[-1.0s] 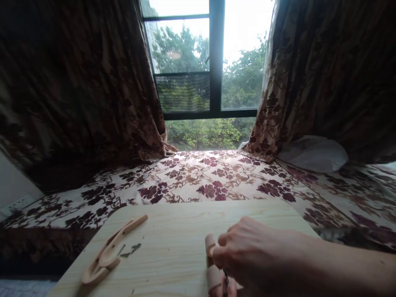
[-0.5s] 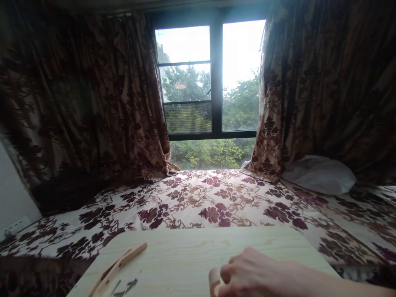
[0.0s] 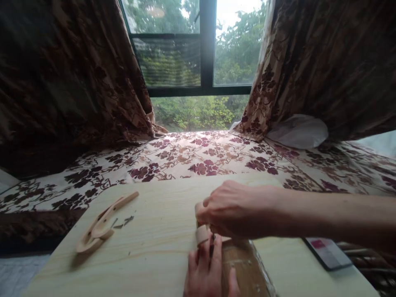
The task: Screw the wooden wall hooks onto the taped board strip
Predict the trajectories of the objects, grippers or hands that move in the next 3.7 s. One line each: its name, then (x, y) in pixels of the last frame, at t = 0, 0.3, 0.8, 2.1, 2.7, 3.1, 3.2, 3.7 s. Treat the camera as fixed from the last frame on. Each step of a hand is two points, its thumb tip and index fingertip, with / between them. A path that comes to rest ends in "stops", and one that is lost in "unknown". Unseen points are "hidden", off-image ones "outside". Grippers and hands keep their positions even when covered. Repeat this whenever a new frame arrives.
right hand: (218, 225)/(217, 229) (219, 226)/(222, 232) (221, 227)/(223, 237) (220, 226)/(222, 233) (219, 224)/(220, 232) (224, 226)/(224, 236) (224, 228)/(225, 237) (223, 224)/(223, 233)

